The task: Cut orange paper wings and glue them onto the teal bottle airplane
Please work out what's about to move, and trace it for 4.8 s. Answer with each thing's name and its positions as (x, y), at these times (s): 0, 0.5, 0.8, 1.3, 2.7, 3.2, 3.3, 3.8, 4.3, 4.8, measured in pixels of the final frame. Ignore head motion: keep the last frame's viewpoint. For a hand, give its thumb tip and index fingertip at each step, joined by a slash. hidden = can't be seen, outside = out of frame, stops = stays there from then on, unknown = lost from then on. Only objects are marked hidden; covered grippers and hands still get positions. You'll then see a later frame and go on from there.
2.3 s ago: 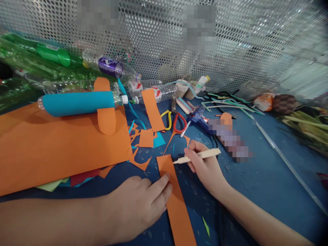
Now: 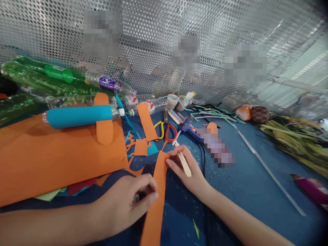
long orange paper strip: (156, 202) (164, 206) stops
cream marker pen: (183, 161) (182, 163) (182, 163) (178, 169) (175, 170) (178, 169) (179, 169) (182, 168) (183, 168) (176, 171)
left hand: (155, 193)/(154, 199) (148, 193)/(158, 187) (143, 196)/(158, 189) (147, 201)/(161, 190) (145, 205)/(163, 189) stops
right hand: (169, 161)/(174, 156) (172, 160)/(169, 159) (172, 157)/(167, 159) (166, 162)/(171, 167) (163, 165)/(171, 170) (167, 160)/(175, 167) (168, 160)/(176, 166) (171, 161)/(181, 166) (173, 160)/(182, 166) (165, 164)/(174, 171)

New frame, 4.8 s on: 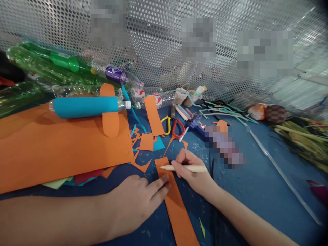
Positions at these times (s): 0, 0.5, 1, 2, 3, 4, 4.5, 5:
cream marker pen: (183, 168) (182, 169) (192, 162) (200, 156) (177, 175) (183, 141) (187, 120) (187, 120)
left hand: (149, 201)/(169, 185) (148, 201)/(169, 185) (147, 201)/(169, 186) (152, 192)/(164, 187) (144, 172)/(156, 165) (151, 169)/(162, 162) (160, 185)/(164, 168) (158, 185)/(163, 165)
right hand: (172, 161)/(182, 168) (170, 164)/(180, 170) (183, 154)/(191, 162) (190, 144)/(193, 154) (171, 172)/(172, 169) (182, 152)/(175, 142) (183, 133)/(181, 132) (171, 120)/(172, 117)

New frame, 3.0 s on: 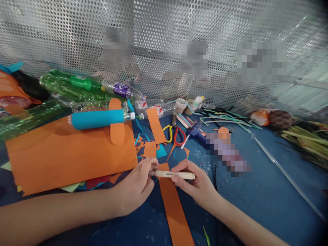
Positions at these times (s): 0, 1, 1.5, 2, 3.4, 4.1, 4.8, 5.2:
long orange paper strip: (174, 206) (174, 206) (174, 206) (174, 206) (165, 202) (138, 154) (144, 168) (147, 175)
cream marker pen: (173, 175) (180, 147) (182, 129) stops
red and yellow scissors: (173, 133) (173, 133) (173, 133) (171, 129) hidden (177, 154) (172, 163) (172, 163)
left hand: (148, 177)/(158, 171) (154, 175)/(164, 168) (163, 191)/(167, 174) (161, 191)/(166, 172) (153, 182)/(168, 160) (156, 130)/(156, 130) (162, 138)/(164, 136) (162, 139)/(164, 138)
right hand: (173, 177)/(173, 175) (183, 159)/(176, 149) (184, 140)/(182, 140) (172, 128)/(174, 125) unknown

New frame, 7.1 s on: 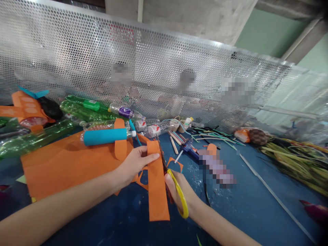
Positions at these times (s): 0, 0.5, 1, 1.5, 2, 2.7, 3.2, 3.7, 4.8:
long orange paper strip: (156, 180) (155, 179) (150, 173) (142, 165) (134, 161) (141, 144) (139, 152) (137, 161) (138, 158)
red and yellow scissors: (168, 172) (167, 171) (168, 168) (170, 165) (170, 163) (173, 172) (172, 174) (174, 173) (175, 171)
left hand: (161, 154)/(162, 154) (161, 154)/(162, 153) (160, 152)/(160, 153) (157, 148)/(158, 149) (150, 147)/(150, 142) (153, 152)/(155, 158) unknown
right hand: (162, 173)/(166, 189) (162, 172)/(167, 187) (165, 170)/(169, 185) (164, 167)/(172, 181) (165, 167)/(173, 178) (175, 174)/(171, 186) (174, 181)/(168, 189) (176, 186)/(164, 182) (174, 176)/(168, 182)

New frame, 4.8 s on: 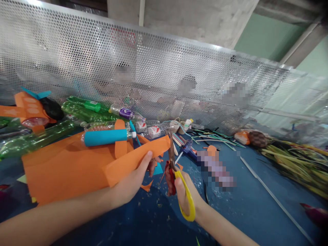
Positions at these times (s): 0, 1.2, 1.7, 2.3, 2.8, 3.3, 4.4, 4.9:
long orange paper strip: (138, 159) (132, 143) (131, 138) (132, 141) (137, 144) (137, 144) (131, 150) (130, 145)
red and yellow scissors: (175, 172) (172, 172) (170, 173) (171, 172) (170, 172) (173, 172) (168, 174) (167, 174)
left hand: (151, 151)/(157, 164) (145, 144)/(149, 153) (142, 141)/(142, 157) (145, 142)/(148, 154) (149, 144)/(152, 156) (150, 145)/(151, 159) (158, 155)/(154, 163) (155, 155)/(153, 160)
right hand: (174, 177)/(168, 183) (169, 175)/(170, 185) (167, 177)/(170, 187) (171, 175)/(170, 185) (171, 179)/(162, 181) (173, 178)/(164, 179) (169, 179)/(164, 186) (168, 180)/(167, 188)

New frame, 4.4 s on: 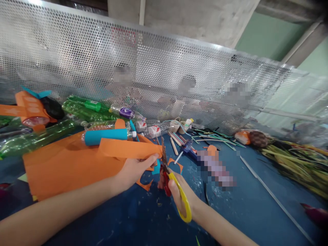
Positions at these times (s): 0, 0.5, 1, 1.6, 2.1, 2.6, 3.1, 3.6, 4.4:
long orange paper strip: (131, 150) (130, 144) (132, 140) (135, 135) (138, 132) (140, 132) (139, 132) (146, 141) (145, 140)
left hand: (158, 155)/(154, 163) (155, 154)/(153, 159) (155, 152)/(152, 157) (153, 150)/(152, 155) (152, 149)/(152, 152) (151, 145)/(152, 149) (152, 145)/(152, 151) (155, 151)/(156, 154) (156, 152)/(157, 157)
right hand: (169, 179)/(164, 185) (168, 179)/(167, 187) (166, 177)/(170, 186) (165, 177)/(171, 186) (164, 177)/(172, 187) (162, 179)/(172, 186) (165, 180)/(167, 192) (167, 180)/(163, 189) (164, 178)/(168, 187)

